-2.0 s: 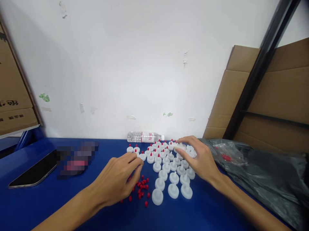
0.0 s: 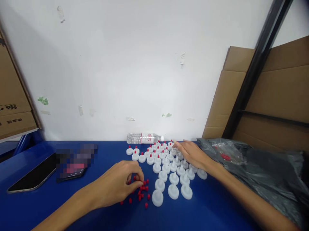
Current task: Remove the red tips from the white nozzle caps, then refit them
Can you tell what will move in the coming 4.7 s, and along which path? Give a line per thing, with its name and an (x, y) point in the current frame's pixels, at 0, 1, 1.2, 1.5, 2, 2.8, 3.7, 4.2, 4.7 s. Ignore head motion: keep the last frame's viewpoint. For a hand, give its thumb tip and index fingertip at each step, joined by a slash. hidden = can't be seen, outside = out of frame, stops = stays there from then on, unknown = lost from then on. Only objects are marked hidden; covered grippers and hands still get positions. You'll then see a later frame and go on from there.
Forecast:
white nozzle cap: hidden hidden (183, 144) (165, 166) hidden hidden hidden hidden hidden
white nozzle cap: hidden hidden hidden hidden hidden hidden hidden (178, 143) (154, 179)
left hand: (142, 181)/(142, 186) (142, 176)/(143, 183) (142, 173)/(144, 180) (148, 179)/(148, 175) (146, 189)/(144, 198) (139, 175)/(142, 179) (139, 179)/(143, 182) (140, 170)/(146, 166) (146, 178)/(140, 191)
right hand: (175, 144)/(178, 156) (177, 144)/(180, 153) (178, 141)/(180, 144) (162, 170)/(157, 161) (153, 202)/(149, 194) unknown

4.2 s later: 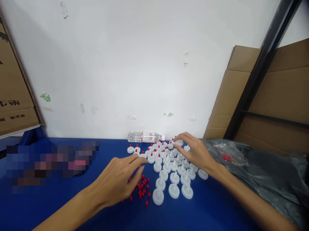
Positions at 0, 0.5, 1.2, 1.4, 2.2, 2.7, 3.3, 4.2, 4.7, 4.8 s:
white nozzle cap: (179, 142) (155, 178) hidden hidden hidden hidden hidden hidden hidden hidden
white nozzle cap: hidden (177, 146) (177, 146) (177, 146) (179, 142) (155, 179) hidden hidden hidden hidden
small red tip: hidden (178, 142) (178, 142) (178, 142) (176, 135) (150, 172) hidden hidden hidden hidden
left hand: (141, 169)/(147, 165) (147, 176)/(141, 190) (140, 178)/(142, 183) (139, 178)/(144, 181) (141, 171)/(146, 170) (147, 175)/(141, 189) (142, 177)/(143, 183) (143, 180)/(146, 184) (142, 176)/(143, 181) (142, 177)/(143, 182)
right hand: (175, 146)/(173, 142) (161, 180)/(156, 182) (185, 140)/(182, 146) (185, 138)/(182, 143) (177, 144)/(176, 141) (162, 183)/(158, 186) (182, 143)/(178, 143) (182, 142)/(179, 144) (165, 160)/(158, 161) (163, 163)/(157, 163)

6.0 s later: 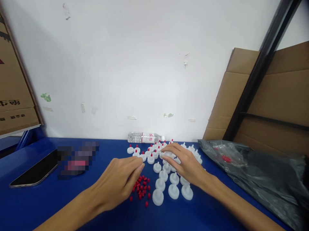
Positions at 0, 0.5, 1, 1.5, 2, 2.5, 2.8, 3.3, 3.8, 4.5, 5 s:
white nozzle cap: hidden hidden hidden hidden (169, 154) (157, 185) (164, 164) hidden hidden hidden hidden
left hand: (143, 167)/(134, 179) (145, 178)/(142, 185) (144, 180)/(142, 187) (143, 175)/(140, 182) (141, 169)/(143, 172) (152, 178)/(145, 191) (144, 159)/(134, 177) (141, 172)/(140, 176) (142, 172)/(141, 177) (142, 172)/(141, 177) (142, 175)/(144, 176)
right hand: (166, 158)/(161, 152) (164, 162)/(156, 159) (165, 162)/(158, 164) (168, 155)/(162, 158) (166, 157)/(166, 152) (154, 191)/(149, 188) (162, 165)/(157, 165) (164, 163)/(157, 154) (164, 165)/(156, 157) (168, 155)/(164, 157) (170, 153)/(164, 152)

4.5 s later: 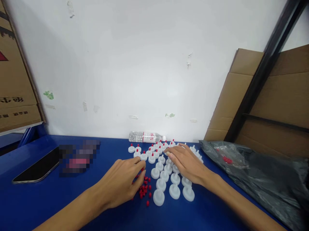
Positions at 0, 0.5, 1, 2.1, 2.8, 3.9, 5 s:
white nozzle cap: hidden hidden (176, 152) (167, 149) hidden hidden hidden
left hand: (143, 171)/(142, 176) (143, 175)/(145, 176) (145, 169)/(148, 167) (143, 158)/(137, 171) (144, 168)/(147, 169) (149, 174)/(145, 180) (146, 159)/(140, 174)
right hand: (170, 154)/(165, 157) (172, 153)/(165, 152) (169, 154)/(171, 150) (168, 146)/(168, 153) (172, 143)/(169, 151) (156, 183)/(154, 183) (172, 145)/(167, 146)

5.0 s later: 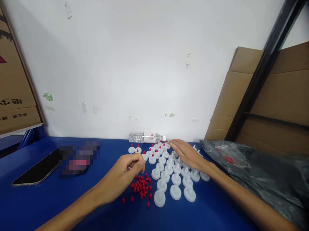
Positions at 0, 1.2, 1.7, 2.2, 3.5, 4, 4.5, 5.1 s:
white nozzle cap: hidden hidden hidden hidden (154, 170) (175, 137) hidden hidden
left hand: (146, 160)/(140, 175) (145, 172)/(148, 175) (144, 173)/(148, 175) (144, 172)/(148, 175) (147, 173)/(146, 179) (142, 163)/(137, 175) (143, 175)/(147, 177) (140, 167)/(144, 168)
right hand: (172, 146)/(167, 146) (172, 148)/(169, 154) (171, 149)/(171, 156) (174, 143)/(169, 148) (151, 178)/(152, 175) (172, 135)/(172, 136) (169, 143)/(176, 153) (171, 139)/(168, 143)

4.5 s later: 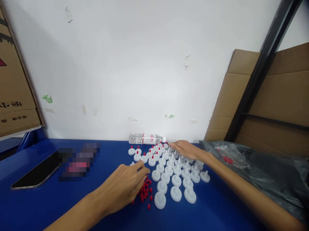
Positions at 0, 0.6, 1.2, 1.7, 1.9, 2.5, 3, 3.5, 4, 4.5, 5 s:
left hand: (143, 176)/(147, 179) (140, 169)/(144, 170) (123, 150)/(129, 143) (129, 152)/(130, 152) stops
right hand: (169, 144)/(176, 154) (171, 140)/(168, 144) (185, 130)/(183, 124) (187, 140)/(184, 137) (180, 152)/(174, 149) (171, 177)/(165, 175) stops

